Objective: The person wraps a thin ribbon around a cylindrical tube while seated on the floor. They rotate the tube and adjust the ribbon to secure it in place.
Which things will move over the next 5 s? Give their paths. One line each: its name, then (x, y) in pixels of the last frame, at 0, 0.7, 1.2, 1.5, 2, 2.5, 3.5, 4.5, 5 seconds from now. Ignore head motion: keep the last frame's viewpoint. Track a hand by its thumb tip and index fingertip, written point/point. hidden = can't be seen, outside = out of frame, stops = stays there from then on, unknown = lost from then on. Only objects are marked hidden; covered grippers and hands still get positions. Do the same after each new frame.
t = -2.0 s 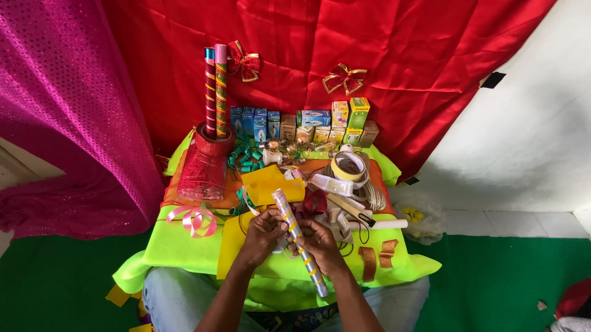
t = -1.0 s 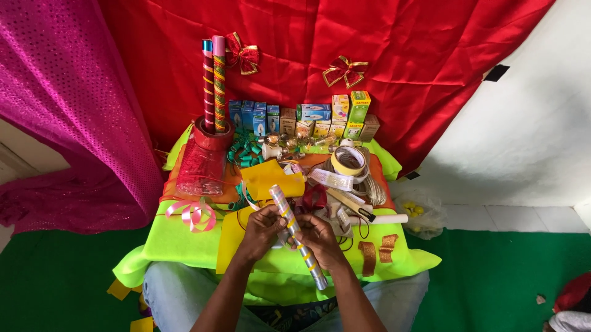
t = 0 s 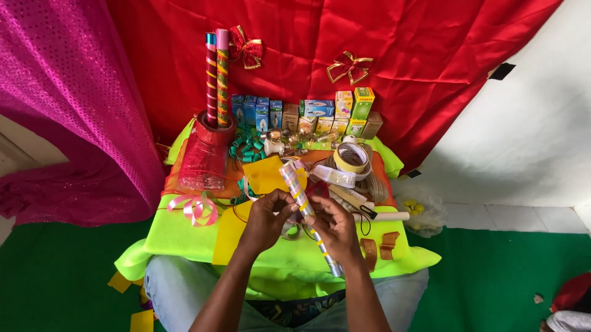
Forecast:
silver tube with yellow spiral stripe: (310, 219) (309, 223) (309, 229) (309, 232) (300, 219) stops
left hand: (300, 207)/(296, 206) (295, 208)/(294, 213) (296, 215)/(296, 216) (297, 216)/(300, 209) (290, 212)/(288, 203) (287, 214)/(286, 219) (288, 217)/(287, 219) (289, 219)/(290, 221) (289, 219)/(292, 226)
right hand: (309, 219)/(310, 201) (310, 221)/(306, 198) (310, 223)/(308, 200) (310, 225)/(307, 202) (297, 232)/(298, 212) (301, 230)/(300, 216) (296, 232)/(301, 228) (300, 230)/(299, 221) (300, 232)/(305, 215)

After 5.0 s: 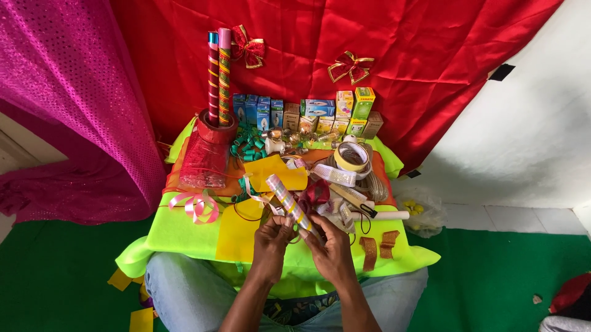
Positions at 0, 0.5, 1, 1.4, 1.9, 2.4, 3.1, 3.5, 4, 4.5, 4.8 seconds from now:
silver tube with yellow spiral stripe: (303, 220) (300, 224) (292, 215) (291, 213) (290, 214) (289, 216) (284, 213) stops
left hand: (290, 220)/(293, 227) (292, 220)/(300, 223) (281, 214)/(287, 208) (280, 215)/(281, 219) (277, 215)/(282, 223) (280, 216)/(282, 222) (278, 217)/(278, 214) (277, 218)/(275, 214) (279, 220)/(280, 222) (281, 220)/(280, 221) (282, 219)/(284, 222)
right hand: (302, 233)/(306, 216) (300, 234)/(304, 216) (297, 235)/(301, 227) (299, 236)/(301, 229) (298, 237)/(300, 227) (297, 237)/(293, 236) (298, 237)/(297, 224) (289, 242)/(297, 226) (295, 238)/(292, 233) (291, 240)/(296, 226) (295, 236)/(294, 229)

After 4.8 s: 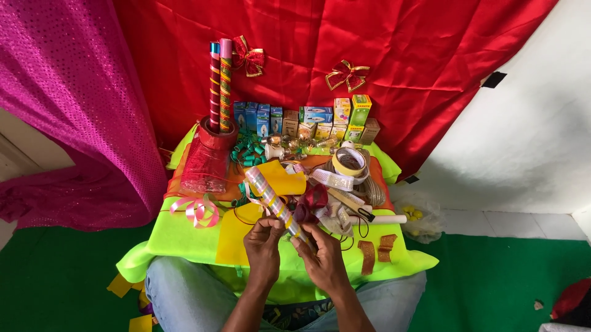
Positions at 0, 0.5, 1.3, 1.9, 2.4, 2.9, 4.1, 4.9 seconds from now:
left hand: (280, 223)/(283, 226) (280, 225)/(280, 229) (286, 227)/(284, 227) (286, 226)/(286, 224) (282, 226)/(293, 224) (283, 226)/(293, 227) (287, 225)/(295, 219) (287, 226)/(294, 220)

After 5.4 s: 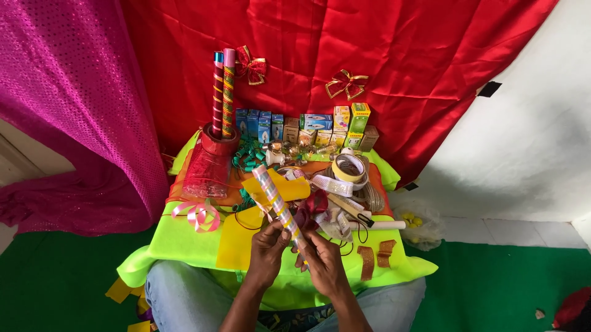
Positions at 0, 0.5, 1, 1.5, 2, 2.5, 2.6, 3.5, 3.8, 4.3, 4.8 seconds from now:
silver tube with yellow spiral stripe: (286, 217) (274, 196) (278, 192) (277, 196) (277, 203) (279, 214) (277, 212) (278, 230) (271, 223) (269, 233) (261, 224)
thin pale pink ribbon: (282, 223) (283, 207) (289, 206) (288, 208) (288, 215) (288, 225) (287, 223) (302, 221) (295, 213) (305, 217) (293, 222)
left hand: (289, 232)/(297, 229) (282, 203)/(286, 204) (285, 195)/(292, 213) (278, 200)/(290, 205) (271, 202)/(278, 204) (277, 210)/(283, 220) (275, 208)/(284, 214) (286, 224)/(289, 232) (276, 217)/(284, 226) (277, 231)/(278, 238) (267, 216)/(271, 233)
right hand: (300, 242)/(291, 237) (332, 225)/(319, 210) (298, 217)/(296, 203) (292, 222)/(297, 210) (296, 225)/(294, 223) (300, 223)/(301, 208) (295, 228)/(293, 223) (314, 216)/(313, 209) (312, 225)/(308, 229) (316, 200)/(317, 183) (341, 204)/(344, 192)

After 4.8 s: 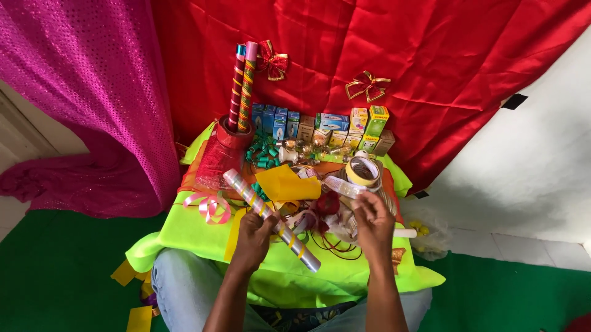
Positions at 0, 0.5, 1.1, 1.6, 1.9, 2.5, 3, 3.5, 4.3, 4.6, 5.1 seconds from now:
silver tube with yellow spiral stripe: (272, 219) (282, 229) (273, 213) (267, 209) (289, 200) (298, 201) (296, 198) (294, 200) (285, 195) (284, 196) (280, 196)
thin pale pink ribbon: (304, 220) (306, 233) (295, 230) (291, 221) (313, 233) (317, 231) (314, 232) (314, 232) (311, 229) (308, 229) (298, 226)
left hand: (278, 212)/(281, 229) (289, 222)/(293, 233) (284, 211)/(277, 228) (278, 205)/(273, 228) (286, 210)/(285, 213) (305, 220)/(308, 211) (293, 217)/(300, 210) (297, 221)/(299, 212) (289, 216)/(291, 208) stops
right hand: (354, 206)/(358, 194) (308, 237)/(306, 237) (298, 237)/(296, 230) (291, 234)/(295, 223) (304, 227)/(308, 221) (305, 233)/(307, 218) (304, 238)/(307, 215) (302, 239)/(303, 219) (299, 241)/(302, 235) (299, 243)/(299, 240) (302, 241)/(302, 236)

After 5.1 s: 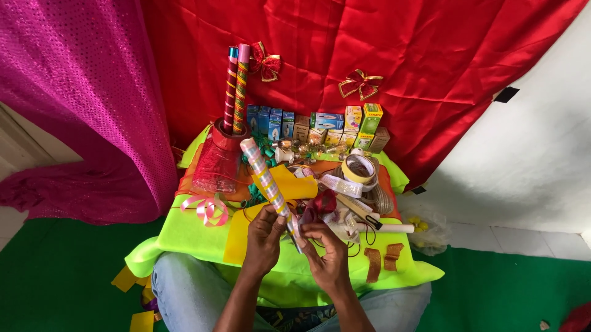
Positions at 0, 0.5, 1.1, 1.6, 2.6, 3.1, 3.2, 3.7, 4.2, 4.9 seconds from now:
silver tube with yellow spiral stripe: (276, 197) (260, 200) (265, 212) (261, 211) (275, 213) (273, 214) (274, 214) (275, 212) (271, 210) (279, 206)
thin pale pink ribbon: (295, 227) (298, 233) (295, 228) (295, 234) (296, 228) (298, 230) (299, 231) (318, 231) (316, 235) (314, 239)
left hand: (285, 218)/(288, 212) (280, 215)/(285, 209) (281, 214)/(283, 221) (283, 218)/(286, 213) (287, 217)/(285, 218) (287, 219)/(284, 221) (287, 219)/(286, 218) (289, 220)/(284, 219) (288, 226)/(285, 219) (290, 219)/(279, 232)
right hand: (300, 241)/(300, 236) (303, 244)/(298, 240) (293, 240)/(295, 239) (294, 252)/(294, 246) (306, 244)/(311, 234) (308, 243)/(312, 235) (308, 241)/(313, 234) (324, 236)/(332, 226) (319, 246)/(316, 239) (307, 243)/(306, 240)

